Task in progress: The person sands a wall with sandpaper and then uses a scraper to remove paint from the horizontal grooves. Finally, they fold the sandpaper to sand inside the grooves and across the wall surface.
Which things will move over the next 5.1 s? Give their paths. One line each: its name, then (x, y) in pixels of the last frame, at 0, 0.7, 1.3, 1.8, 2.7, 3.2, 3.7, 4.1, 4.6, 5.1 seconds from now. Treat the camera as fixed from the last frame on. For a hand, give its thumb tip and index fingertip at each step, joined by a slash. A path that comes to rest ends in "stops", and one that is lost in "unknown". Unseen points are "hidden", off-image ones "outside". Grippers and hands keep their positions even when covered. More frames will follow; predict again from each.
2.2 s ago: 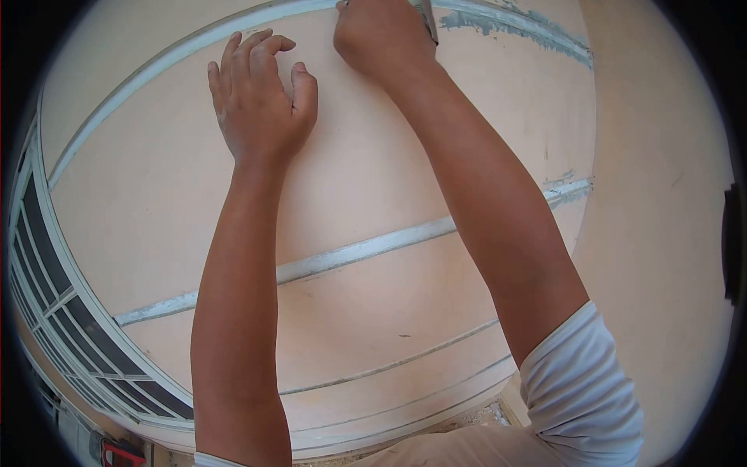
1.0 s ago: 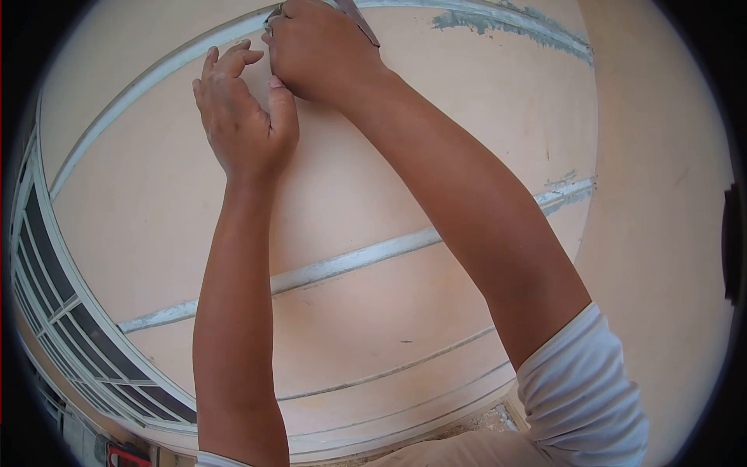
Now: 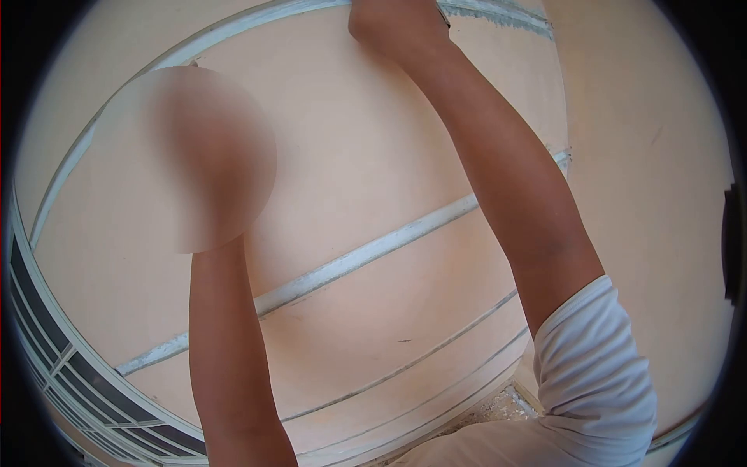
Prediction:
folded dark sandpaper: (444, 16) (395, 18) (440, 9) (484, 18) (542, 37) (528, 32) (458, 6) (330, 8) (314, 16) (286, 27)
left hand: (222, 100)/(201, 72) (227, 97)/(212, 69) (272, 56)/(252, 25) (318, 21)/outside (287, 19)/(242, 1) (291, 16)/(242, 1) (235, 34)/(206, 4) (142, 93)/(123, 65) (142, 96)/(123, 70) (133, 101)/(114, 72)
right hand: (352, 6)/(352, 12) (339, 7)/(337, 12) (445, 0)/(436, 2) (493, 9)/(489, 9) (512, 23)/(507, 24) (489, 15)/(479, 12) outside/(403, 3) (249, 22)/(273, 24) (213, 41)/(240, 35) (188, 61)/(204, 56)

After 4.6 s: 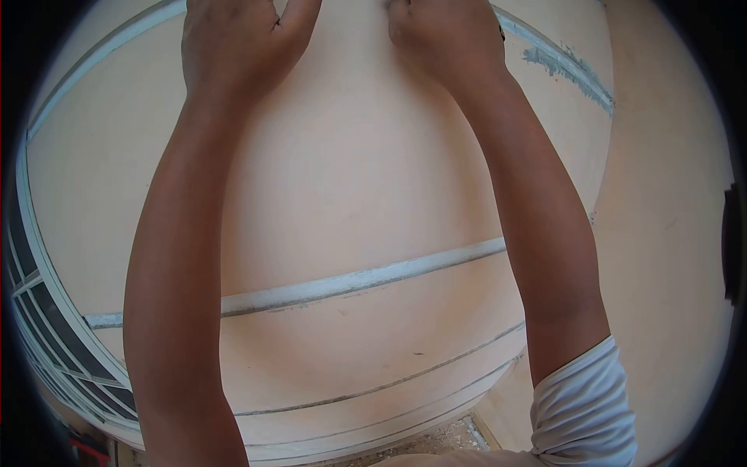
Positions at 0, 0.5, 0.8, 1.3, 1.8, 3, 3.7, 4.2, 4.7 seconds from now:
folded dark sandpaper: (502, 30) (481, 24) (432, 9) outside (445, 6) (453, 22) (556, 66) hidden hidden
left hand: outside outside outside outside outside (220, 2)/outside unknown
right hand: outside outside outside outside outside outside/(366, 1) (485, 17)/(487, 32) (471, 13)/(470, 15) (458, 10)/(463, 20)

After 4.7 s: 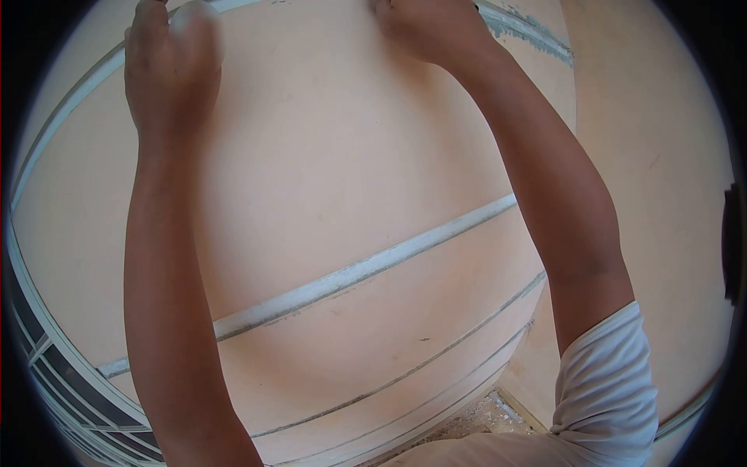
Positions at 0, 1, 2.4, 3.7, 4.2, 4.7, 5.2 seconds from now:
folded dark sandpaper: hidden hidden (517, 29) (491, 31) (456, 0) (450, 2) (526, 39)
right hand: outside/(395, 3) (385, 4)/(401, 15) (459, 0)/(454, 9) (516, 49)/(508, 37) (488, 26)/(474, 21) (475, 21)/(457, 14) (533, 40)/(514, 30)

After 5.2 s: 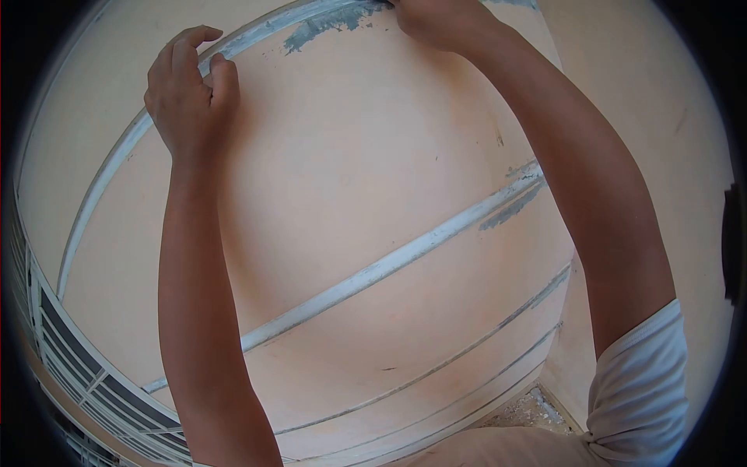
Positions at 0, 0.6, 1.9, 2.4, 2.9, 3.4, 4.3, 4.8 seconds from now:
folded dark sandpaper: (391, 4) (494, 7) (265, 38) (329, 4) outside outside (514, 3) outside
left hand: (206, 59)/(208, 32) (204, 59)/(205, 33) (161, 78)/(156, 48) (192, 65)/(190, 32) (198, 66)/(197, 36) (194, 71)/(194, 41) (195, 66)/(188, 40) (193, 69)/(183, 42)
right hand: (394, 0)/(373, 0) (427, 4)/(424, 9) (238, 67)/(246, 62) (358, 11)/(347, 9) outside outside outside outside

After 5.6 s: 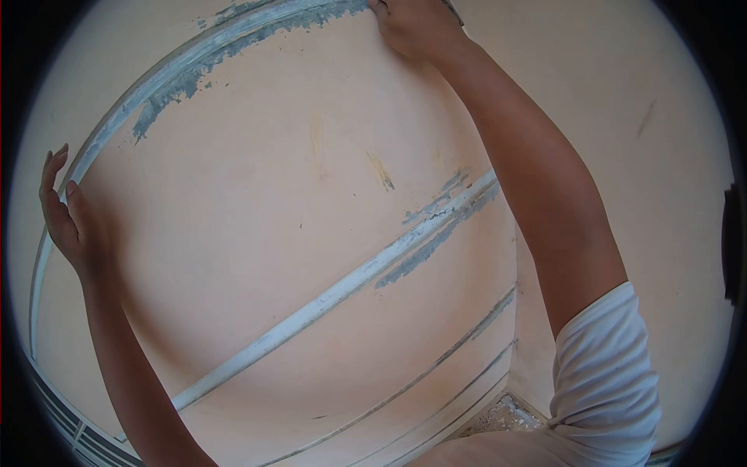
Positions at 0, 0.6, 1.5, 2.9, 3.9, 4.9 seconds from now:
folded dark sandpaper: (451, 12) (461, 15) (456, 16) (371, 2) (388, 1) (452, 16)

